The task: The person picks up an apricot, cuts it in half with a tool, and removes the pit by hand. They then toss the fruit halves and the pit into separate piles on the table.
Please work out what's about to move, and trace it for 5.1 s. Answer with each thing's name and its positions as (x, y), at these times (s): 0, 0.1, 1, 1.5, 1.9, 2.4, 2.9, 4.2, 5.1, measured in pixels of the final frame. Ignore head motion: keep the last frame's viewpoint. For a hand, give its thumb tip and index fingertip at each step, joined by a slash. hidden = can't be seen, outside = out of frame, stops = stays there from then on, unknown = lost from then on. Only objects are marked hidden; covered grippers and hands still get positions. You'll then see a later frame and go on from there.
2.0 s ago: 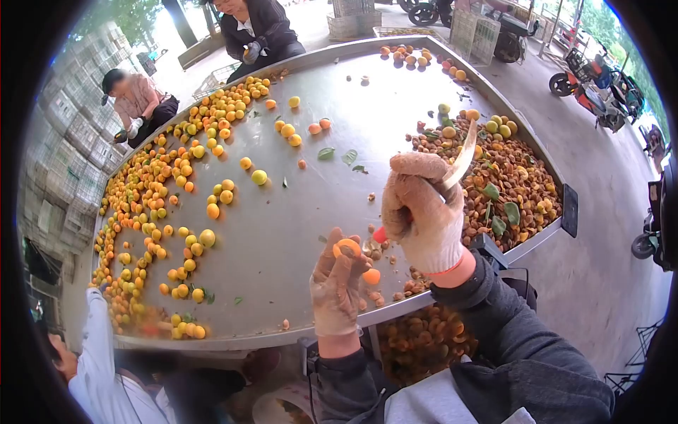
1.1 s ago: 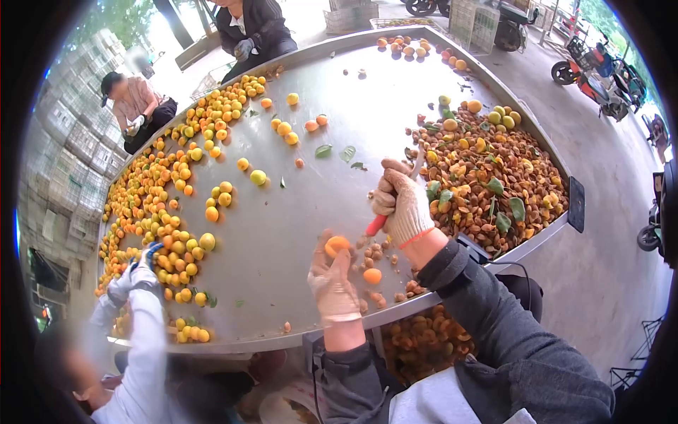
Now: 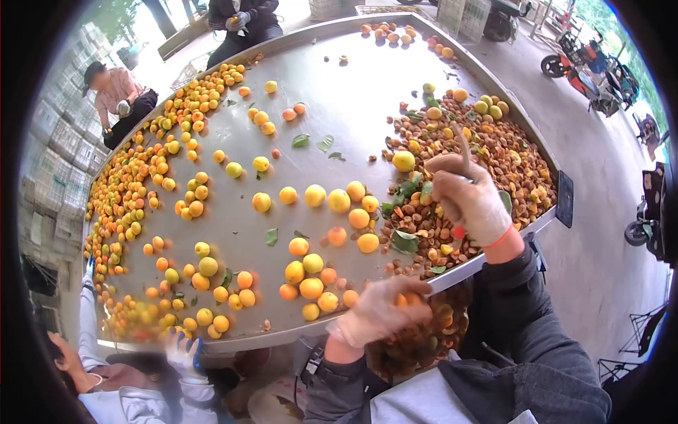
curved knife with red handle: (463, 178) (485, 176) (520, 177) (444, 222) (450, 226) (415, 259) (423, 263) (420, 255) (411, 253)
orange apricot half: (406, 301) (435, 314) hidden hidden hidden hidden hidden hidden hidden
large yellow-green apricot: (404, 161) (404, 161) (417, 164) (440, 213) (431, 233) (415, 235) (425, 243) (425, 240) (414, 237)
left hand: (423, 300)/(420, 280) (430, 316)/(430, 297) (410, 174)/(403, 154) (430, 227)/(410, 194) (423, 246)/(402, 211) (395, 244)/(386, 219) (425, 254)/(392, 224) (427, 251)/(392, 218) (420, 245)/(384, 218)
right hand: (440, 177)/(431, 169) (468, 170)/(458, 164) (517, 157)/(508, 150) (439, 235)/(431, 229) (440, 238)/(431, 233) (417, 266)/(405, 256) (417, 262)/(408, 251) (412, 257)/(402, 248) (412, 257)/(403, 250)

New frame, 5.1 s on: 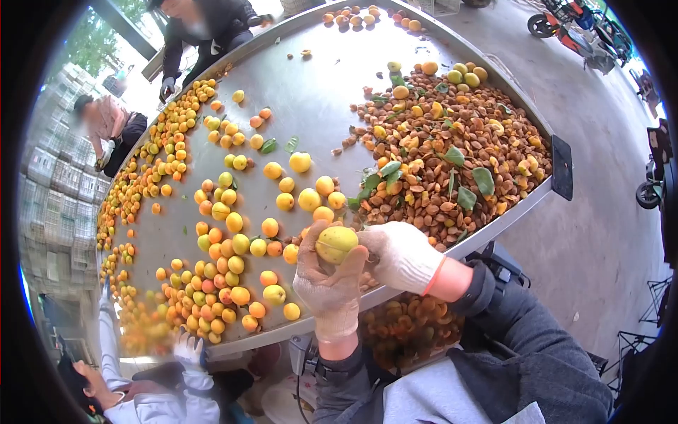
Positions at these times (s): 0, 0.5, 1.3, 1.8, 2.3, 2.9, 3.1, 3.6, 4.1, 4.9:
curved knife with red handle: (366, 252) (367, 256) (363, 259) (360, 258) (379, 235) (385, 223) (395, 283) (438, 197) (407, 216) (394, 164)
large yellow-green apricot: (337, 245) (339, 250) (333, 253) (317, 252) (351, 249) (320, 257) (304, 260) (364, 261) (364, 265) (368, 253)
left hand: (362, 248)/(323, 221) (353, 255)/(330, 217) (366, 258)/(325, 231) (339, 258)/(309, 224) (376, 256)/(334, 223) (309, 254)/(303, 231) (273, 253)/(294, 230) (327, 237)/(369, 235) (341, 236)/(363, 243) (349, 220)/(364, 211)
right hand: (366, 257)/(356, 250) (365, 262)/(353, 252) (359, 265)/(350, 257) (367, 269)/(357, 270) (361, 266)/(349, 227) (361, 248)/(345, 241) (394, 304)/(382, 291) (404, 187)/(400, 164) (365, 216)/(359, 197) (374, 168)/(362, 152)

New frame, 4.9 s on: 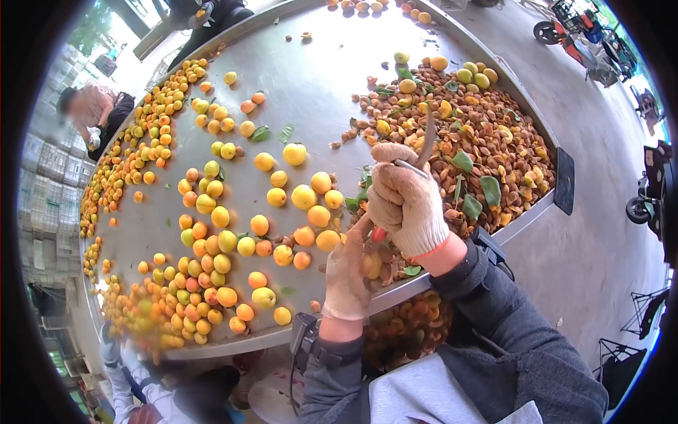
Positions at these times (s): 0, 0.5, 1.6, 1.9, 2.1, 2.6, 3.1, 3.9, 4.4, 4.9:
curved knife with red handle: (410, 173) (381, 169) (340, 261) (410, 206) (455, 190) (435, 214) (375, 257) (361, 274) (357, 280) (365, 276)
large yellow-green apricot: (371, 264) (374, 272) (317, 253) (333, 288) (422, 332) hidden hidden hidden hidden hidden
yellow apricot: (328, 241) (328, 241) (328, 241) (328, 241) (328, 241) (343, 232) (328, 246) (307, 261) (318, 271) (337, 270)
left hand: (353, 228)/(366, 216) (360, 231)/(381, 236) (300, 237)/(310, 216) (317, 269)/(321, 239) (395, 306)/(392, 274) (359, 241)/(339, 213) (314, 257)/(320, 219) (274, 266)/(311, 235) (295, 277)/(316, 243) (346, 276)/(328, 248)
right hand: (388, 176)/(375, 155) (358, 174)/(341, 165) (338, 264)/(322, 255) (381, 212)/(369, 209) (431, 190)/(418, 183) (413, 228)/(401, 224) (363, 274)/(355, 269) (348, 294)/(331, 278) (348, 298)/(332, 284) (351, 281)/(344, 273)

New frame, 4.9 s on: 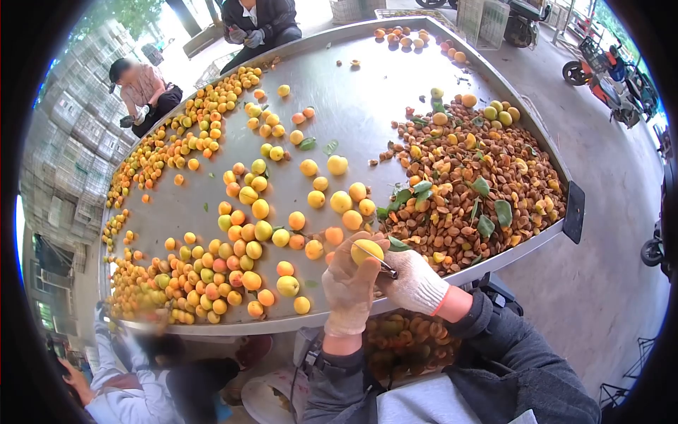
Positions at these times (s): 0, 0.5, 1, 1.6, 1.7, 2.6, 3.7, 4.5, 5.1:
curved knife with red handle: (387, 269) (391, 271) (396, 268) (377, 264) (371, 263) (432, 228) (466, 234) (401, 231) (375, 246)
yellow apricot: (367, 252) (368, 257) (367, 254) (356, 266) (363, 267) (359, 259) (403, 261) (354, 251) hidden
left hand: (374, 255)/(361, 235) (383, 264)/(370, 238) (387, 264)/(371, 234) (378, 271)/(362, 245) (380, 272)/(368, 246) (353, 260)/(356, 227) (386, 248)/(404, 246) (350, 245)/(355, 230) (358, 244)/(374, 231)
right hand: (374, 272)/(369, 265) (380, 274)/(369, 260) (376, 276)/(368, 258) (368, 282)/(364, 275) (362, 289)/(356, 283) (410, 247)/(399, 245) (427, 226)/(424, 218) (383, 233)/(379, 222) (368, 248)/(366, 237)

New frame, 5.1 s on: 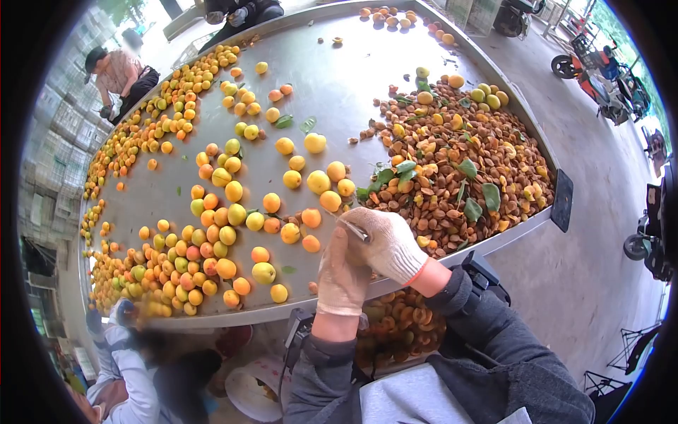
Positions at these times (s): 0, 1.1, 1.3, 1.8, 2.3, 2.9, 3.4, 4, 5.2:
curved knife with red handle: (356, 230) (367, 240) (366, 263) (425, 199) (384, 235) (369, 252) (372, 254) (368, 255) (374, 260)
small orange-red apricot: (310, 244) (310, 244) (310, 244) (310, 242) (335, 228) (338, 233) (337, 231) (338, 237) (353, 242)
left hand: (338, 227)/(355, 214) (369, 243)/(354, 219) (367, 252)/(361, 228) (322, 247)/(304, 241) (330, 239)/(319, 211) (340, 237)/(313, 205) (337, 234)/(308, 203) (348, 241)/(335, 218) (361, 247)/(355, 222)
right hand: (348, 232)/(346, 220) (368, 247)/(351, 226) (376, 253)/(360, 239) (401, 204)/(401, 186) (367, 251)/(361, 244) (364, 260)/(354, 242) (366, 259)/(358, 249) (364, 258)/(353, 242) (368, 261)/(355, 239)

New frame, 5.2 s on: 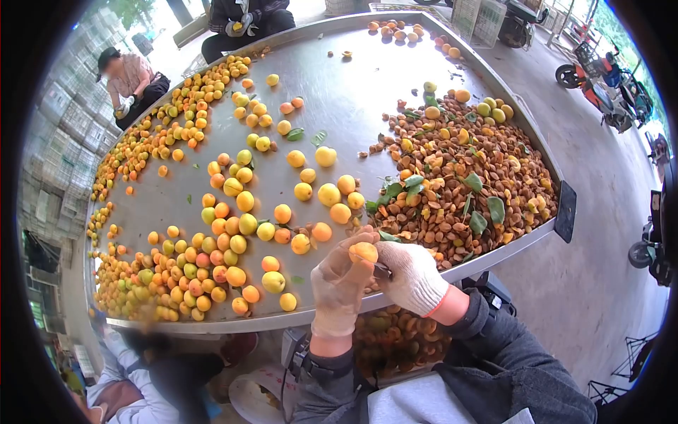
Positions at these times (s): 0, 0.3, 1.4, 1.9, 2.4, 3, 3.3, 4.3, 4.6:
curved knife with red handle: (382, 270) (380, 261) (367, 271) (365, 267) (381, 262) (400, 269) (459, 211) (438, 206) (428, 213)
small orange-red apricot: (363, 253) (370, 258) (365, 264) (367, 259) (332, 245) (334, 253) (359, 264) (381, 262) (379, 260)
left hand: (372, 258)/(366, 234) (386, 265)/(364, 243) (390, 274)/(362, 245) (387, 271)/(367, 243) (350, 257)/(334, 225) (319, 245)/(333, 226) (335, 246)/(369, 240) (369, 248)/(388, 239) (356, 242)/(379, 237)
right hand: (377, 271)/(365, 250) (373, 276)/(359, 260) (364, 274)/(358, 252) (369, 279)/(366, 251) (374, 277)/(365, 274) (393, 271)/(376, 264) (427, 206)/(419, 193) (423, 190)/(420, 178) (416, 195)/(416, 184)

